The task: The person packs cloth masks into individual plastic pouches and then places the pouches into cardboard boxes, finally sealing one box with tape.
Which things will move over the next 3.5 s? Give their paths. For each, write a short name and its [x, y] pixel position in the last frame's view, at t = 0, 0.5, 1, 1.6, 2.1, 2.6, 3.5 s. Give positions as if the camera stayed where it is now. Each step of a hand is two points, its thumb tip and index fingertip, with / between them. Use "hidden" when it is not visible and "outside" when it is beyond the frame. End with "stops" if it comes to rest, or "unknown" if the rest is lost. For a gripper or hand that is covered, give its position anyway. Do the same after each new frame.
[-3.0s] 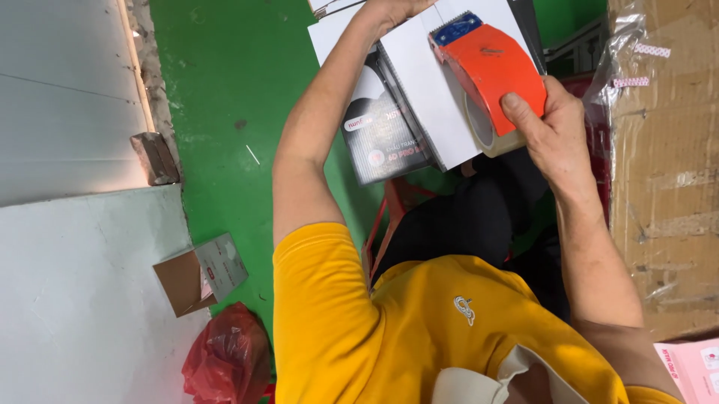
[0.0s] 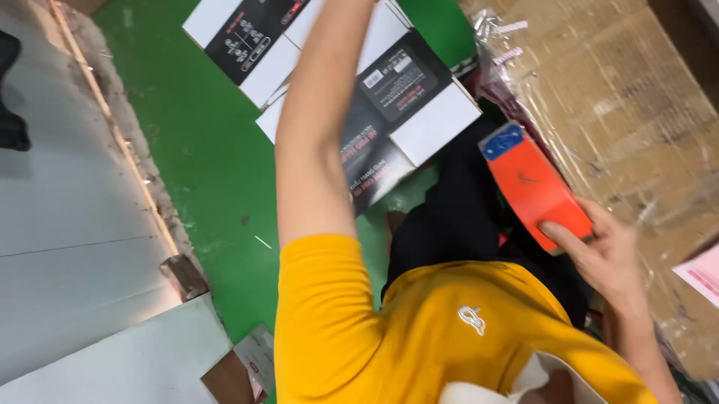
orange tape dispenser: [535, 189] [630, 112] [607, 88] stops
black and white printed cardboard box: [376, 118] [379, 121] [335, 110] [406, 100] [427, 95] [383, 84] [378, 98]
right hand: [544, 224]/[552, 196] [603, 152]/[630, 127] [579, 139]/[592, 118] [384, 102]/[414, 36] [453, 114]/[476, 52] [412, 46]/[427, 48] [399, 75]/[402, 47]

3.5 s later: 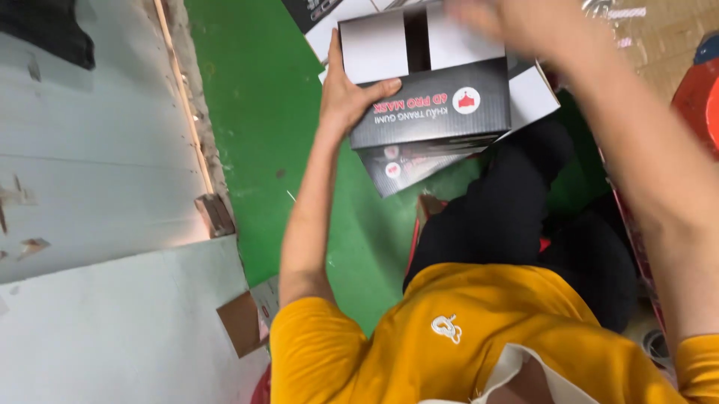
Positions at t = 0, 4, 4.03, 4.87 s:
orange tape dispenser: [701, 95] [512, 23] [501, 32] [489, 16]
black and white printed cardboard box: [425, 76] [404, 32] [401, 30] [398, 26]
left hand: [399, 86]/[336, 27] [347, 66]/[376, 23] [340, 66]/[372, 22] [374, 124]/[358, 34]
right hand: [451, 50]/[457, 15] [482, 46]/[504, 25] [482, 46]/[504, 25] [461, 35]/[434, 19]

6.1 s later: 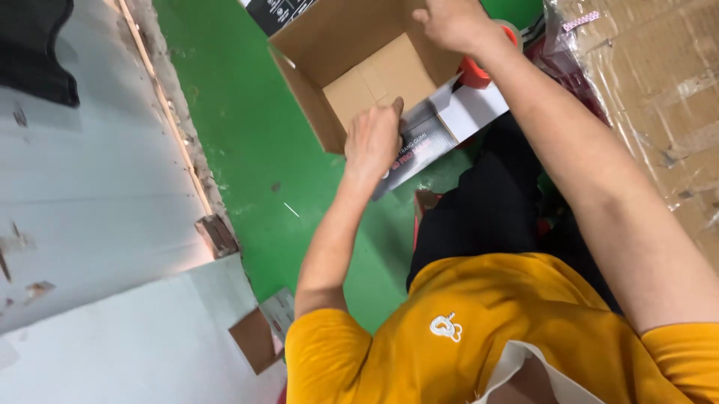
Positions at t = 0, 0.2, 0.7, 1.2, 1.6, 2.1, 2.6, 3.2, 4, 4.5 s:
black and white printed cardboard box: [365, 79] [353, 49] [399, 28] stops
left hand: [396, 125]/[398, 106] [376, 128]/[374, 95] [570, 174]/[585, 156] outside outside outside outside [718, 213]/outside outside outside
right hand: [408, 21]/[430, 8] outside outside unknown

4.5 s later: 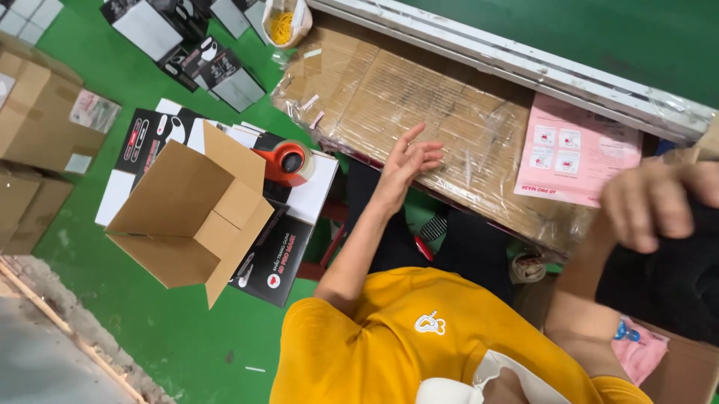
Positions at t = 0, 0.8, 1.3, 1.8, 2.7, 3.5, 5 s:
stack of black cloth masks: [668, 269] [482, 128] [501, 186] [685, 277] [619, 187] hidden hidden
pink plastic pouch: [577, 151] [577, 151] [577, 151] [579, 161] [581, 176] [576, 200] [406, 91]
stack of black cloth masks: [708, 1] [708, 1] [708, 1] [708, 1] [708, 1] [708, 1] outside
left hand: [427, 155]/[426, 123] [483, 144]/[477, 118] [476, 188]/[484, 182] unknown
right hand: [616, 139]/[618, 120] [509, 128]/[531, 99] [498, 174]/[532, 127] [698, 270]/[697, 265] [619, 206]/[641, 180] [596, 214]/[594, 196] [669, 13]/[701, 12]

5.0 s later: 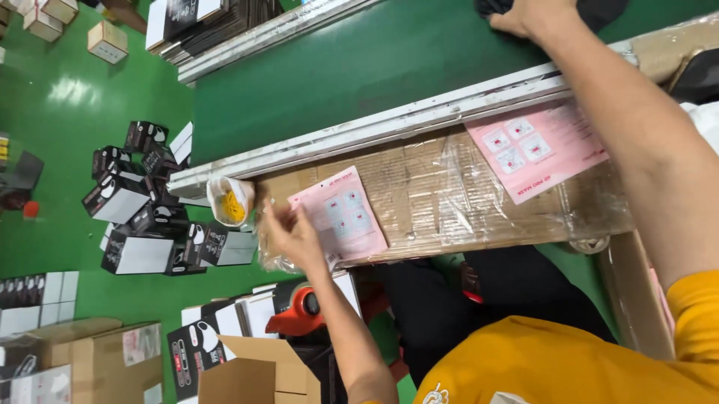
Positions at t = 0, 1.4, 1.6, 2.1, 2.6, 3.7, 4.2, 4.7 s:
pink plastic pouch: [339, 217] [342, 241] stops
stack of black cloth masks: [550, 13] [410, 235] [440, 223] [442, 237] [436, 239] [432, 235] [457, 245] [697, 189]
pink plastic pouch: [537, 148] [537, 148] [537, 148] [537, 148] [537, 148] [537, 148] [537, 148] [539, 168]
left hand: [301, 206]/[267, 198] [427, 229]/[409, 207] [450, 231]/[435, 202] [468, 247]/[418, 204] [442, 228]/[405, 202] [455, 227]/[432, 206] [470, 240]/[449, 201] [572, 165]/[567, 164]

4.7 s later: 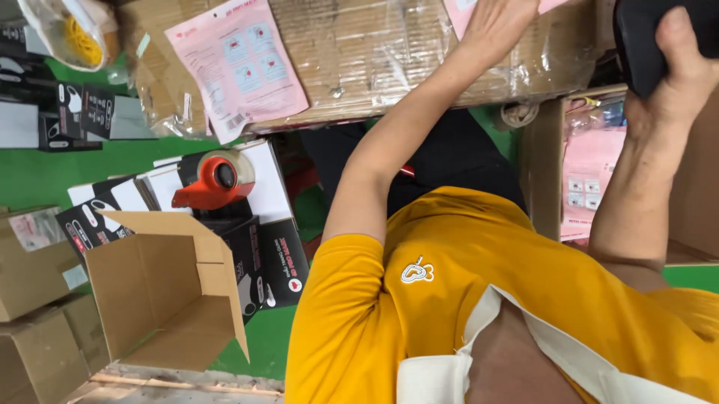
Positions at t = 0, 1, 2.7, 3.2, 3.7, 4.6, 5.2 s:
stack of black cloth masks: [663, 39] outside hidden hidden hidden hidden hidden
pink plastic pouch: [494, 13] [459, 35] [343, 80] [271, 35] [260, 52] stops
pink plastic pouch: hidden [495, 79] [446, 32] [506, 27] stops
stack of black cloth masks: hidden hidden hidden hidden outside [449, 52] [648, 150]
left hand: [532, 11]/[526, 10] [509, 16]/outside [297, 13]/[307, 23] outside [436, 25]/outside [449, 69]/outside [368, 97]/[348, 21]
right hand: [662, 28]/outside [523, 12]/outside [419, 7]/outside unknown

